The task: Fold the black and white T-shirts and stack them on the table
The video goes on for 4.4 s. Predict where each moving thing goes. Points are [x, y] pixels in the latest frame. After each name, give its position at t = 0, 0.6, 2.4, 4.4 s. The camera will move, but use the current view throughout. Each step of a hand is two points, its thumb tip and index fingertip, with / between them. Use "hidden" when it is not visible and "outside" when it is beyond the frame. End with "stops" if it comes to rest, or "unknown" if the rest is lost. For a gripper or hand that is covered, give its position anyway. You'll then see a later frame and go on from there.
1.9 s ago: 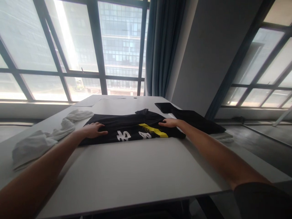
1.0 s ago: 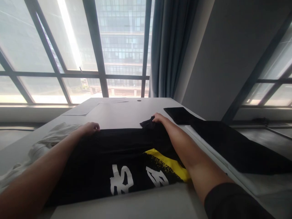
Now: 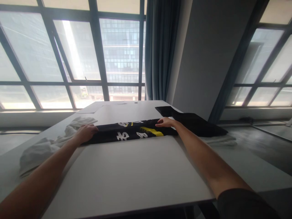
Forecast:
left hand: [95, 132]/[98, 131] [87, 129]/[93, 128] [86, 133]/[88, 133] [100, 135]/[98, 134]
right hand: [156, 127]/[157, 123] [152, 124]/[151, 123] [157, 125]/[160, 119] [145, 125]/[147, 122]

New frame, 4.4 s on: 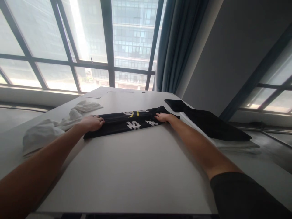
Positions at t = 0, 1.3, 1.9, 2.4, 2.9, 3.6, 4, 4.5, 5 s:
black T-shirt with white and yellow print: [132, 120] [132, 121] [138, 117] [141, 119] [143, 119] [147, 124] [151, 135] [144, 133] [144, 136]
left hand: [106, 122]/[103, 121] [115, 125]/[115, 125] [123, 129]/[127, 130] [130, 133]/[134, 131] [131, 134]/[133, 131] [135, 139]/[135, 139] [140, 171]/[142, 170] [138, 107]/[137, 108] [137, 104]/[138, 102]
right hand: [153, 117]/[155, 114] [141, 110]/[145, 107] [145, 106]/[150, 101] [143, 120]/[145, 117] [153, 131]/[157, 129] [164, 140]/[165, 135] [171, 148]/[170, 141] [150, 107]/[153, 109] [150, 108]/[151, 105]

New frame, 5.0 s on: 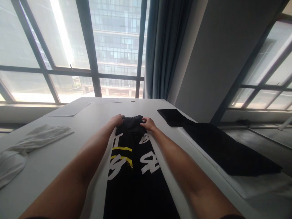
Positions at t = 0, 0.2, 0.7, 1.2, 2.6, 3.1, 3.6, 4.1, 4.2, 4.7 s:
black T-shirt with white and yellow print: [135, 165] [134, 167] [133, 165] [133, 165] [137, 163] [138, 180] [139, 188] [139, 166] stops
left hand: [124, 120]/[125, 117] [121, 117]/[122, 115] [117, 119]/[117, 116] [126, 131]/[123, 125] [122, 175]/[125, 157] outside/[121, 216] outside [122, 185]/[120, 161] [122, 185]/[121, 163] [122, 182]/[122, 165]
right hand: [140, 125]/[142, 120] [140, 123]/[140, 120] [135, 121]/[136, 118] [124, 133]/[132, 126] [150, 152]/[147, 144] [168, 194]/[155, 178] [166, 207]/[165, 196] [156, 165]/[157, 154] [156, 169]/[154, 159] [158, 167]/[156, 160]

